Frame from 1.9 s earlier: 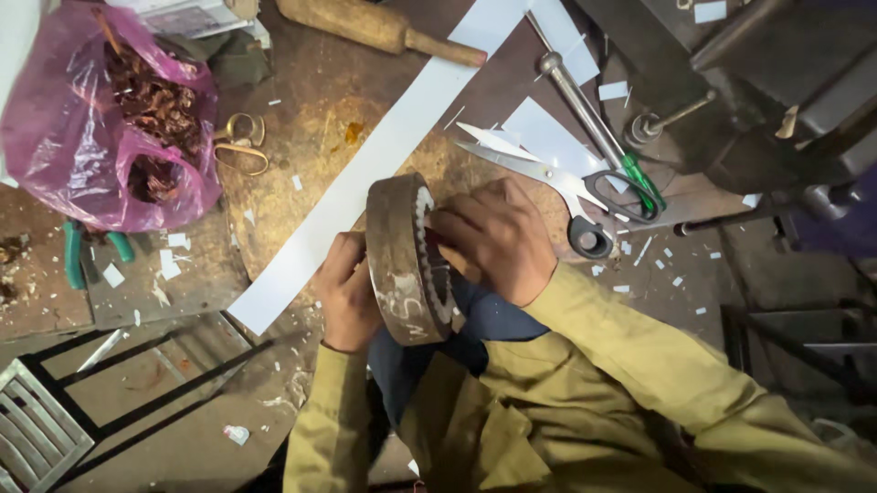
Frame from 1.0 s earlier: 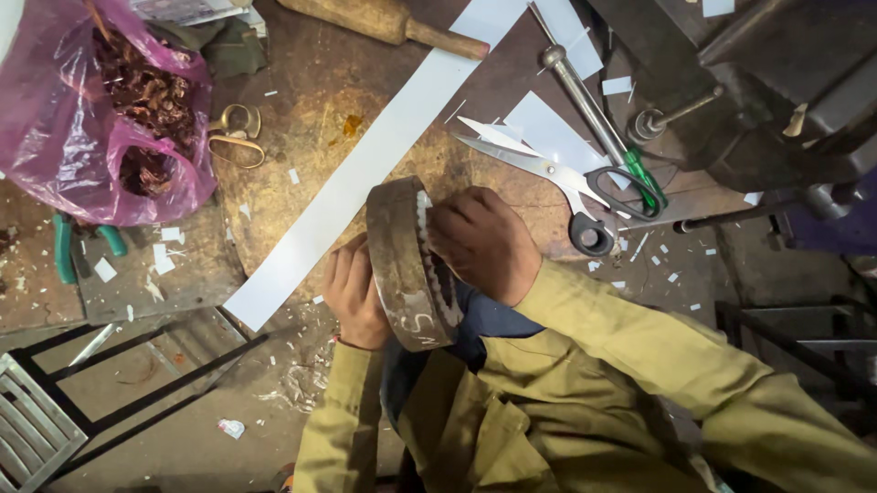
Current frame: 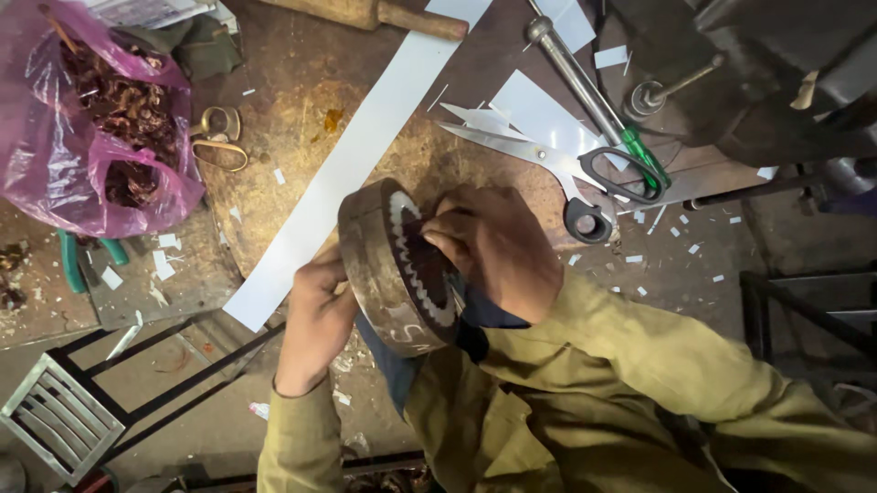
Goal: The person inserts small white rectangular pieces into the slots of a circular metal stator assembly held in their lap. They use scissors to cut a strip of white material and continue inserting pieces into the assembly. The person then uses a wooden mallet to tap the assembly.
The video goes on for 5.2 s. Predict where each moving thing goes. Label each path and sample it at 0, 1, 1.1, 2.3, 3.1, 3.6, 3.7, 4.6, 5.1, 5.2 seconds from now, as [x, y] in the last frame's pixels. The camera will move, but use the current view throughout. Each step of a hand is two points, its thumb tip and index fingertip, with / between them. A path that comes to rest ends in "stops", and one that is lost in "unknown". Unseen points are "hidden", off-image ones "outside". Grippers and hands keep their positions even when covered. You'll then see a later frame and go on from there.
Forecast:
round metal stator with copper coil: [396, 267] [403, 277] [399, 274] [396, 262] [393, 259] [397, 267] [398, 252] [411, 222] [393, 214] [391, 242]
left hand: [372, 267]/[376, 263] [365, 260]/[355, 246] [371, 256]/[358, 241] [367, 242]/[353, 233] [371, 243]/[368, 226] [373, 233]/[375, 232] [381, 228]/[381, 228] [368, 231]/[366, 220] [355, 223]/[349, 212] [346, 241]/[344, 235]
right hand: [425, 237]/[429, 233] [438, 229]/[439, 226] [439, 228]/[441, 223] [442, 220]/[432, 203] [446, 225]/[430, 205] [453, 210]/[425, 175] [449, 213]/[424, 171] outside outside [519, 436]/[544, 423]

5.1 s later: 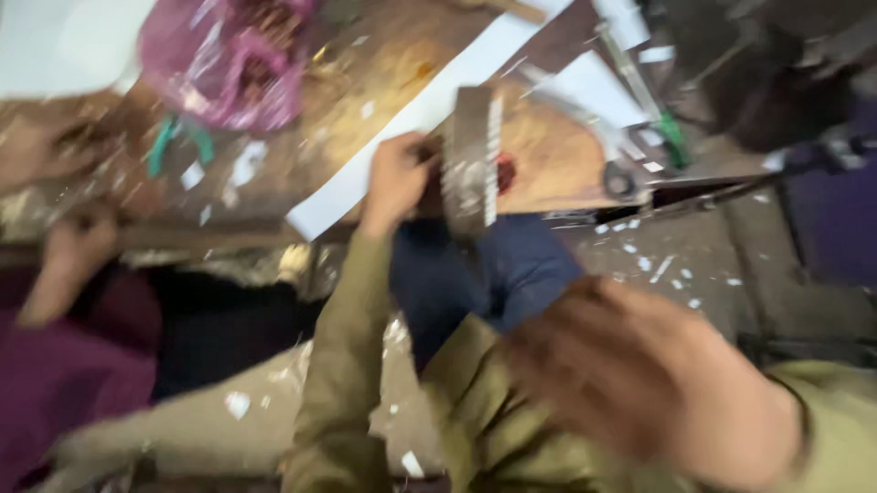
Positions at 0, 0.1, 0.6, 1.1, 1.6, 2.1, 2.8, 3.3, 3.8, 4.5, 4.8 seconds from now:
round metal stator with copper coil: [471, 162] [467, 179] [459, 188] [468, 181] [469, 175] [466, 182] [463, 183] [461, 183] [458, 179] [470, 189] [465, 184]
left hand: [438, 161]/[436, 150] [431, 167]/[430, 163] [440, 185]/[441, 169] [455, 190]/[455, 169] [458, 177]/[449, 155] [450, 173]/[445, 159] [444, 173]/[440, 156] [437, 184]/[431, 173] [428, 185]/[424, 175] [447, 188]/[440, 176] [455, 189]/[443, 168]
right hand: [553, 385]/[536, 345] [580, 278]/[606, 265] [504, 181]/[507, 164] [496, 184]/[495, 165] [501, 177]/[493, 156] [488, 163]/[504, 158] [489, 180]/[481, 160] [491, 175]/[490, 160] [499, 164]/[512, 157] [499, 177]/[493, 161] [490, 192]/[485, 170]

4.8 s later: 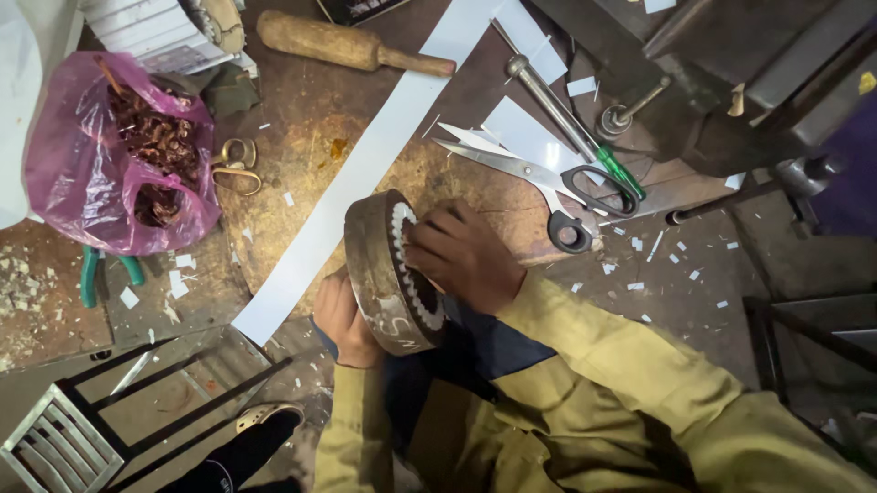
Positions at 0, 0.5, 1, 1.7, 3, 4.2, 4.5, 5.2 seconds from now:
left hand: [385, 278]/[367, 260] [367, 269]/[360, 255] [363, 280]/[367, 283] [371, 275]/[362, 263] [365, 265]/[361, 250] [368, 244]/[366, 215] [385, 247]/[394, 232] [395, 278]/[379, 258]
right hand: [420, 275]/[409, 256] [412, 281]/[421, 258] [433, 251]/[429, 242] [420, 265]/[422, 247] [441, 234]/[437, 222] [433, 234]/[440, 207] [437, 238]/[446, 218] [425, 262]/[417, 235]

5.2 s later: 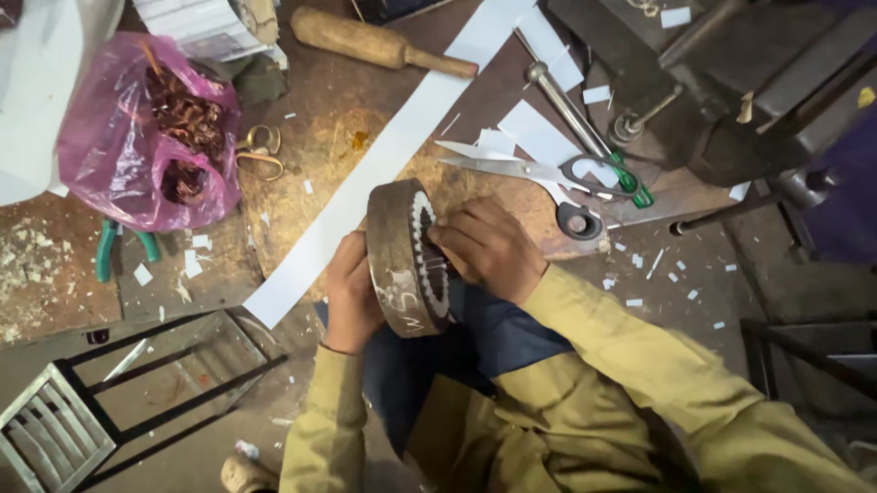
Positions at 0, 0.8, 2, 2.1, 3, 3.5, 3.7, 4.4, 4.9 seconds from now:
round metal stator with copper coil: [407, 257] [409, 259] [399, 264] [400, 267] [385, 250] [398, 271] [399, 252] stops
left hand: [403, 263]/[390, 241] [401, 259]/[388, 240] [378, 258]/[365, 253] [380, 260]/[366, 252] [368, 250]/[365, 238] [390, 246]/[392, 219] [402, 241]/[401, 224] [380, 258]/[364, 248] [373, 246]/[374, 227]
right hand: [435, 245]/[430, 218] [441, 253]/[447, 239] [441, 247]/[427, 230] [439, 235]/[433, 229] [448, 238]/[441, 222] [439, 234]/[454, 218] [438, 226]/[456, 218] [435, 240]/[441, 221] [441, 231]/[441, 222]

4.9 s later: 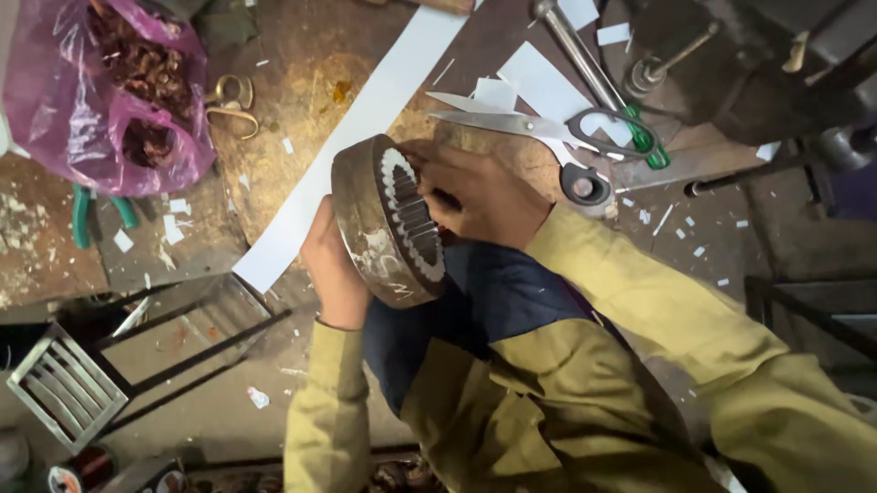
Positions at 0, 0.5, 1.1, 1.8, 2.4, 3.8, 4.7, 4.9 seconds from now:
round metal stator with copper coil: [388, 222] [375, 213] [374, 228] [385, 229] [396, 249] [365, 264] stops
black-handled scissors: [543, 129] [543, 129] [543, 129] [543, 129] [556, 127] [553, 280] [411, 291] [414, 293]
long white strip: [367, 110] [367, 110] [367, 110] [367, 110] [367, 110] [358, 62] [382, 100] [384, 104]
left hand: [358, 222]/[359, 201] [365, 220]/[357, 196] [336, 233]/[337, 212] [352, 218]/[347, 192] [310, 287]/[353, 235] [238, 243]/[220, 274] [322, 297]/[335, 289] [321, 301]/[334, 293]
right hand: [431, 206]/[431, 195] [431, 205]/[426, 194] [430, 207]/[419, 154] [426, 204]/[436, 192] [551, 165]/[566, 143] [561, 315]/[556, 304] [428, 358]/[434, 332] [430, 356]/[434, 329]

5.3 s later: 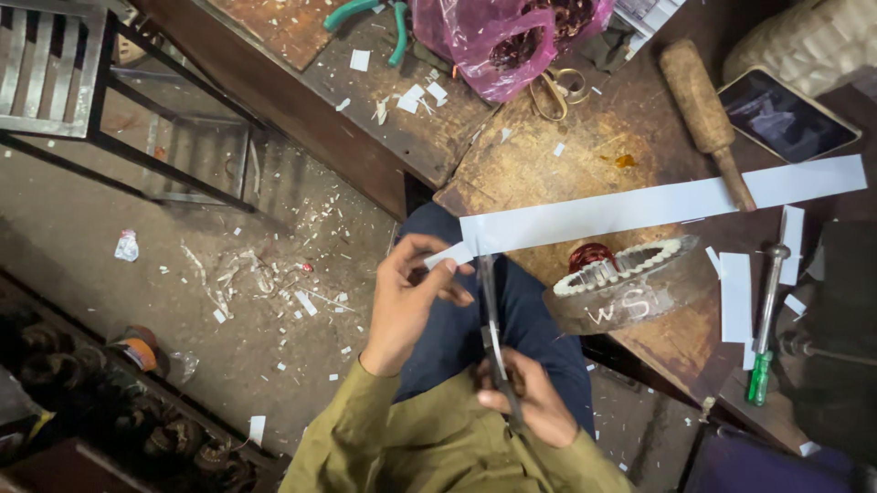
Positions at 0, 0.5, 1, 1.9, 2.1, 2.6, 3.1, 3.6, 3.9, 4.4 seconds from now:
round metal stator with copper coil: [630, 285] [630, 285] [630, 285] [630, 285] [630, 285] [630, 285] [605, 282] [583, 286] [586, 282] [596, 274]
black-handled scissors: [491, 315] [498, 331] [495, 337] [673, 321] stops
small white rectangular piece: [448, 256] [464, 282] [461, 283] [550, 374] [559, 399] [557, 423] [600, 362] [638, 310] stops
left hand: [449, 262]/[451, 254] [478, 281]/[481, 279] [475, 285]/[478, 279] [548, 377]/[541, 386] [578, 413]/[565, 396] [573, 421]/[560, 404] [553, 253]/[563, 234] [535, 252]/[546, 250] [534, 260]/[549, 253] [578, 271]/[577, 231]
right hand: [480, 396]/[481, 376] [486, 408]/[504, 392] [494, 430]/[510, 412] [610, 396]/[619, 369] [583, 411]/[595, 388] [567, 435]/[571, 422] [602, 309]/[617, 308] [581, 304]/[592, 301] [573, 297]/[597, 301] [584, 289]/[608, 291]

